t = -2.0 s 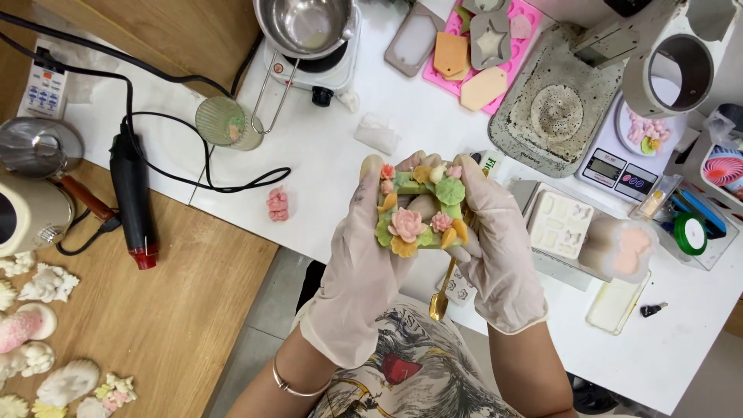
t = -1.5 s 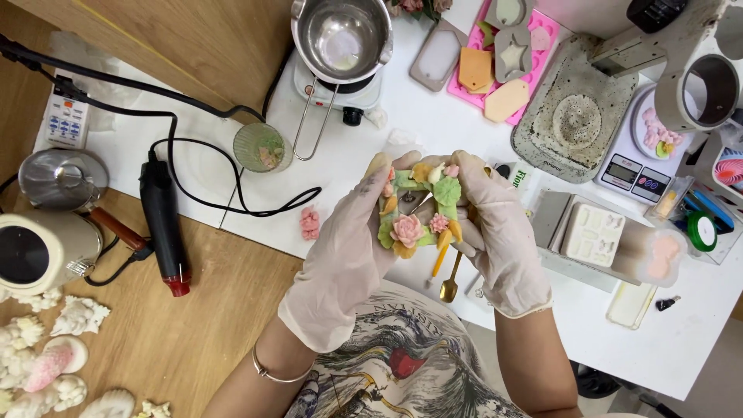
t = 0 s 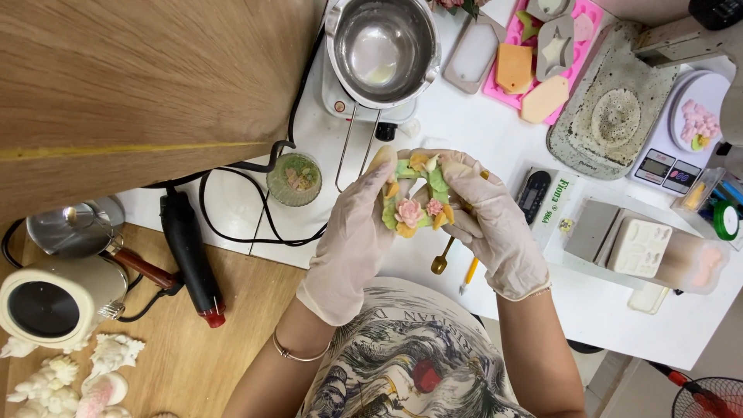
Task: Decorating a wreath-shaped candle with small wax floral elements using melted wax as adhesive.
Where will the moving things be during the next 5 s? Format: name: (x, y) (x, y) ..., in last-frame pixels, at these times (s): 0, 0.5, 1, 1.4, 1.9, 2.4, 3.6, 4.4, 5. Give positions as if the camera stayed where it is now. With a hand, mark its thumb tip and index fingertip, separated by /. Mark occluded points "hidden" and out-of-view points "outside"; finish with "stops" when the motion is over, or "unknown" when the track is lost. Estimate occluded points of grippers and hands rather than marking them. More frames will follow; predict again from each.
green wreath candle with wax flowers: (416, 195) (427, 203) (415, 201) (423, 202) (441, 220) (411, 195) (400, 175) (382, 179) (375, 179)
long gold spoon: (452, 239) (462, 240) (453, 241) (457, 240) (477, 240) (493, 163) (448, 49) (432, 50) (429, 74)
steel melting pot with wire handle: (382, 50) (382, 50) (382, 50) (382, 50) (382, 50) (382, 50) (382, 50) (395, 40) (406, 43)
left hand: (380, 167)/(395, 159) (391, 178)/(412, 176) (384, 172)/(406, 170) (391, 172)/(413, 169) (412, 199)/(418, 177) (384, 183)/(372, 151) (382, 152)/(378, 147) (375, 164)/(358, 152) (373, 164)/(352, 151)
right hand: (453, 164)/(428, 161) (460, 163)/(430, 158) (444, 167)/(424, 164) (448, 166)/(424, 164) (477, 175)/(437, 165) (557, 85)/(485, 115) (468, 37)/(456, 43) (454, 38)/(438, 45) (456, 55)/(437, 68)

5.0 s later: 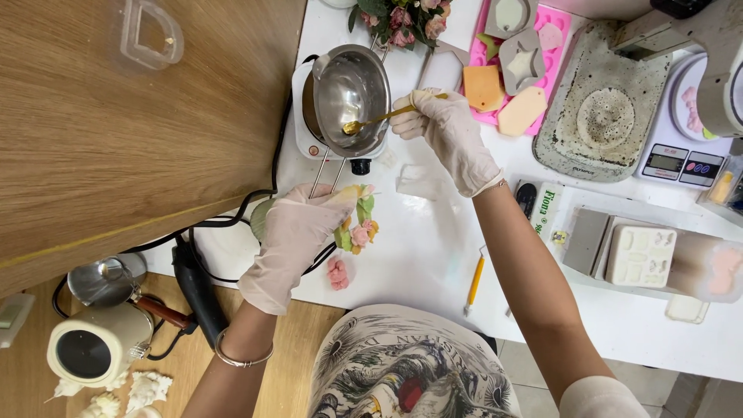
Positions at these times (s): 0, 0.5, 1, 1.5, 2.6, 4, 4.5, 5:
green wreath candle with wax flowers: (354, 218) (364, 215) (365, 219) (372, 241) (381, 325) (372, 348) (373, 303) (368, 273)
long gold spoon: (395, 113) (418, 109) (433, 141) (463, 207) (492, 225) hidden (515, 199) (456, 223)
steel melting pot with wire handle: (351, 101) (338, 96) stops
left hand: (348, 205)/(332, 193) (337, 200)/(340, 183) (332, 210)/(324, 173) (319, 224)/(325, 182) (354, 317)/(362, 241) (336, 324)/(354, 255) (337, 267)/(354, 229) (335, 229)/(351, 213)
right hand: (417, 92)/(402, 106) (452, 85)/(429, 101) (477, 118)/(449, 128) (520, 178)/(483, 198) (587, 189)/(592, 249) unknown

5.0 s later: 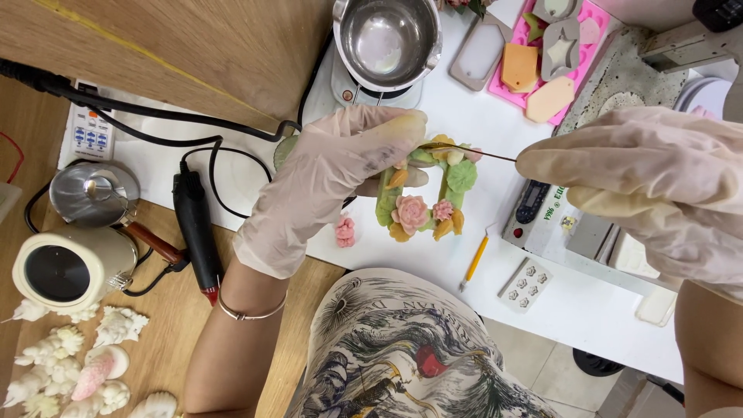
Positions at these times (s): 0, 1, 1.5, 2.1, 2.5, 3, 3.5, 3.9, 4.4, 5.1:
green wreath candle with wax flowers: (425, 188) (426, 186) (414, 178) (396, 170) (396, 166) (401, 171) (399, 171) (389, 173) (389, 174) (413, 170)
long gold spoon: (509, 159) (511, 154) (588, 3) (447, 30) (450, 33) (459, 34) (449, 62) (468, 51) (490, 70) (556, 101)
steel melting pot with wire handle: (387, 37) (387, 37) (387, 37) (387, 37) (387, 37) (409, 27) (422, 29) (404, 25) (394, 33) (394, 33)
left hand: (408, 128)/(412, 130) (408, 131)/(408, 126) (391, 128)/(396, 113) (369, 137)/(367, 124) (377, 138)/(380, 133) (390, 147)/(384, 133) (400, 148)/(387, 138) (376, 150)/(372, 135) (366, 148)/(358, 121) (372, 115)/(395, 119)
right hand: (630, 219)/(574, 184) (663, 211)/(574, 179) (712, 73)/(664, 83) (464, 14)/(454, 21) (470, 18)/(461, 24) (479, 19)/(471, 25) (480, 37)/(461, 52) (510, 25)/(485, 42) (551, 37)/(521, 54) (635, 80)/(582, 107)

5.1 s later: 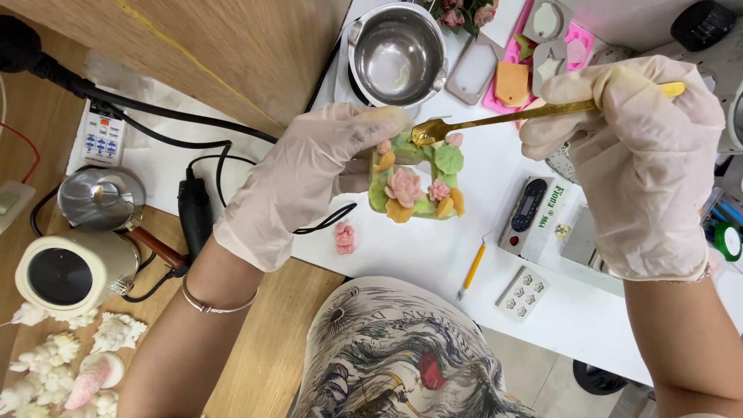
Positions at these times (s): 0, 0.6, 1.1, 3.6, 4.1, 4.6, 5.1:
green wreath candle with wax flowers: (417, 174) (427, 181) (425, 180) (444, 165) (404, 157) (375, 168) (399, 183)
long gold spoon: (546, 110) (564, 120) (570, 144) (665, 40) (477, 72) (449, 65) (448, 73)
left hand: (380, 123)/(399, 128) (403, 120)/(400, 151) (395, 116)/(393, 132) (408, 118)/(417, 89) (356, 116)/(383, 117) (336, 138)/(346, 112) (378, 155)/(387, 159)
right hand: (613, 92)/(568, 116) (638, 113)/(583, 121) (628, 136)/(585, 135) outside/(730, 107) (515, 52)/(499, 62) (465, 54)/(455, 56) (462, 62)/(451, 65)

